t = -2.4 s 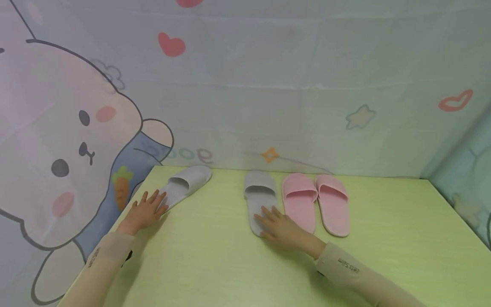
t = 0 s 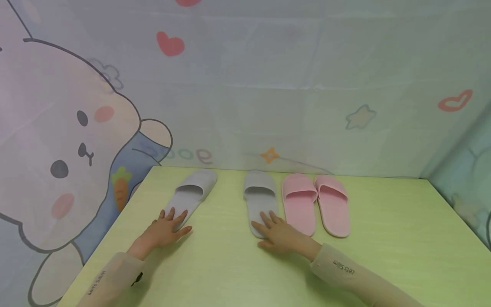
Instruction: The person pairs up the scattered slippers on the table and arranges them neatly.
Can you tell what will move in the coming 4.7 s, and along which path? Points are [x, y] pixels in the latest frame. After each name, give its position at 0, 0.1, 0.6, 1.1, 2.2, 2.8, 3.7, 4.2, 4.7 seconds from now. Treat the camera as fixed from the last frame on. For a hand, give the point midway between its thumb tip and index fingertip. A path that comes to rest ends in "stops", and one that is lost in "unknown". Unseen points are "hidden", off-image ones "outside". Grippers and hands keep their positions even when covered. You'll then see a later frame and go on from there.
gray slipper: [189, 195] [190, 195] [195, 196] [201, 197] [220, 200] [226, 199] [229, 198] stops
left hand: [191, 215] [192, 216] [198, 217] [204, 219] [223, 224] [232, 226] unknown

